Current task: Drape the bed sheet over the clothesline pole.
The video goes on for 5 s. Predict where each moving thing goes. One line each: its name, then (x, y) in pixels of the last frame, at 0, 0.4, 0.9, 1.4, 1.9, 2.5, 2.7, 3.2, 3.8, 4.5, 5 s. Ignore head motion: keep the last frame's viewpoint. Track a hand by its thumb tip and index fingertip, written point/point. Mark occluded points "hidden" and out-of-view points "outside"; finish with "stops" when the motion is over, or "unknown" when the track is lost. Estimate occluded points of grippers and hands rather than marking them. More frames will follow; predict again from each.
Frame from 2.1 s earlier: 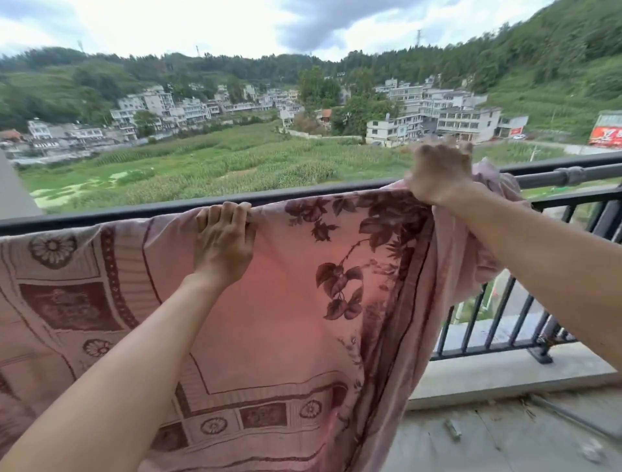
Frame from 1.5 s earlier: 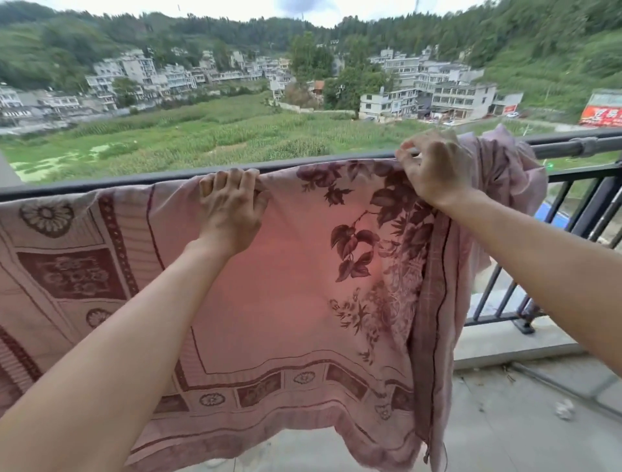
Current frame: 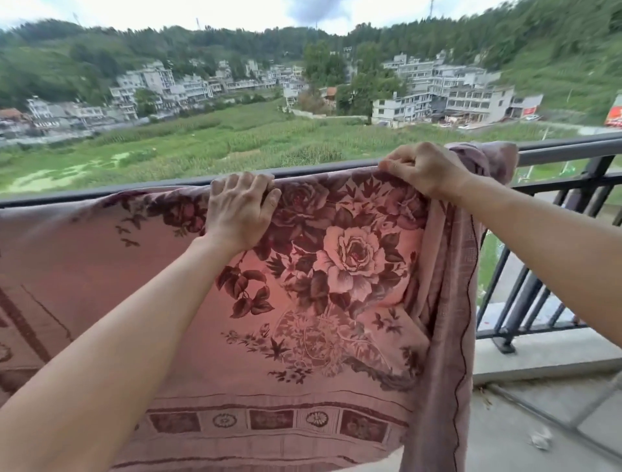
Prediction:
pink floral bed sheet: (282, 311) (270, 307) (290, 300) (355, 289) (381, 294) (389, 282) (400, 282) (407, 279) (459, 273) (550, 258) (590, 254)
left hand: (278, 189)/(269, 181) (275, 190)/(263, 168) (377, 192)/(368, 165) (368, 182)/(350, 177) (368, 176)/(345, 172) (435, 156)/(428, 144) (480, 166)/(456, 162) (476, 171)/(454, 155) (522, 170)/(516, 155) (605, 146)/(559, 151) (596, 129)/(567, 156)
right hand: (377, 163)/(385, 173) (378, 149)/(384, 153) (444, 188)/(463, 153) (551, 131)/(557, 126) (467, 152)/(469, 156) (533, 145)/(544, 128) (537, 151)/(557, 135) outside outside outside outside

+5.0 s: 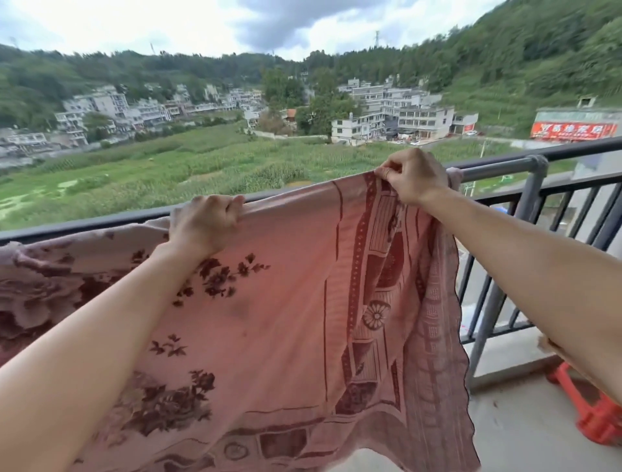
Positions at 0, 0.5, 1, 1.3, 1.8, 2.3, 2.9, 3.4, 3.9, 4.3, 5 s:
pink floral bed sheet: (253, 326) (292, 320) (305, 310) (322, 310) (385, 308) (429, 289) (448, 267) (451, 262) (511, 266) (531, 275) (142, 344)
left hand: (240, 194)/(230, 220) (364, 191)/(348, 193) (364, 193)/(349, 192) (367, 190)/(347, 203) (362, 180)/(343, 189) (437, 163)/(432, 173) (437, 140)/(430, 148) (516, 160)/(488, 176) (532, 149)/(508, 150) (526, 160)/(515, 161) (448, 272)/(435, 270)
right hand: (379, 167)/(383, 174) (450, 172)/(453, 176) (458, 169)/(472, 177) (486, 169)/(495, 171) (573, 152)/(571, 159) (567, 181)/(577, 178) (572, 119)/(577, 119) (573, 132)/(581, 135) (577, 120)/(565, 126) (583, 140)/(575, 137) (527, 177)/(514, 177)

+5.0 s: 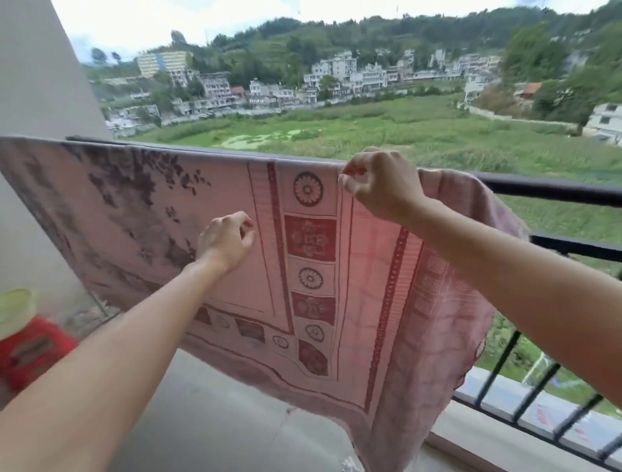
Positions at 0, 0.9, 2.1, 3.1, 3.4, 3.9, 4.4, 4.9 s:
pink floral bed sheet: (267, 258) (267, 258) (267, 258) (18, 179) outside stops
left hand: (253, 229)/(253, 226) outside outside outside outside outside outside outside
right hand: (344, 175)/(345, 174) (57, 232)/(64, 230) outside (8, 135)/(13, 139) outside outside outside outside

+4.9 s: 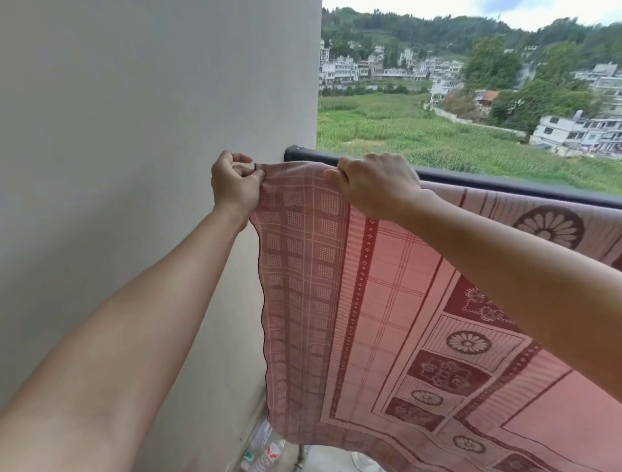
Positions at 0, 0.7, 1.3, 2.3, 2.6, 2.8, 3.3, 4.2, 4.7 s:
pink floral bed sheet: (437, 326) outside outside outside outside outside outside outside hidden
left hand: (260, 171)/(251, 163) (463, 278)/(463, 272) outside unknown
right hand: (327, 168)/(353, 182) (613, 241)/(601, 227) outside unknown

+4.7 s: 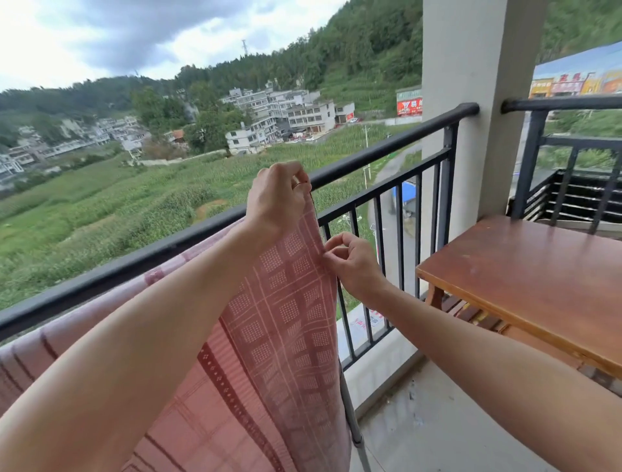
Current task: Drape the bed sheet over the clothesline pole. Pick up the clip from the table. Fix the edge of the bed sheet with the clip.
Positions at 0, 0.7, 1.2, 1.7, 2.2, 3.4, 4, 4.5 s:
pink floral bed sheet: (233, 355) (387, 276) (387, 276) (387, 276) (387, 276) (387, 276) (371, 294) (370, 296)
white plastic clip: outside outside outside outside outside (399, 283) (316, 244) (321, 242)
left hand: (306, 187)/(308, 187) (514, 250)/(514, 244) outside outside outside (398, 297)/(394, 290) (345, 218)/(299, 195) (321, 229)/(317, 221)
right hand: (318, 256)/(324, 252) (549, 326)/(555, 322) outside outside outside (401, 289)/(388, 281) (320, 260)/(295, 246) (317, 247)/(317, 247)

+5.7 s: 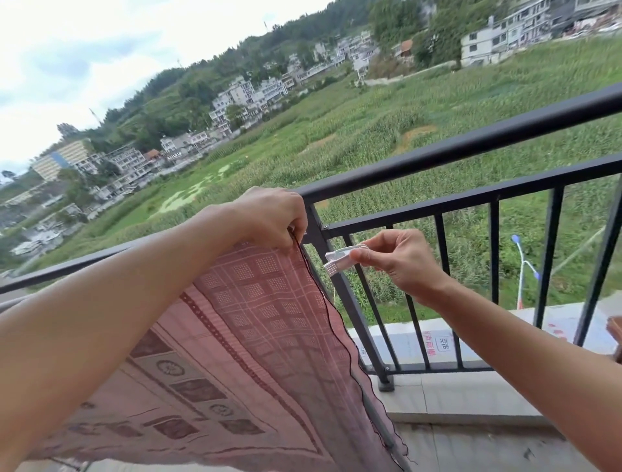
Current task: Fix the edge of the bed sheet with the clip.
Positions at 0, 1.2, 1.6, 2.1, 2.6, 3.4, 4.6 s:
pink floral bed sheet: (224, 365) (199, 350) (199, 350) (239, 330) (274, 315) (298, 338) (307, 344)
white plastic clip: (342, 259) (317, 262) (317, 262) (317, 262) (317, 262) (317, 262) hidden
white plastic clip: hidden (284, 331) (328, 388) (416, 394) (466, 411) (416, 414) (383, 403)
left hand: (295, 248)/(294, 244) (287, 316)/(299, 303) (319, 383)/(318, 374) (365, 370)/(378, 355) (355, 345)/(361, 348) (359, 375)/(364, 367) (373, 373)/(376, 380)
right hand: (355, 256)/(357, 254) (367, 319)/(369, 301) (348, 416)/(353, 383) (416, 401)/(438, 423) (469, 427)/(475, 417) (419, 427)/(419, 415) (384, 409)/(393, 406)

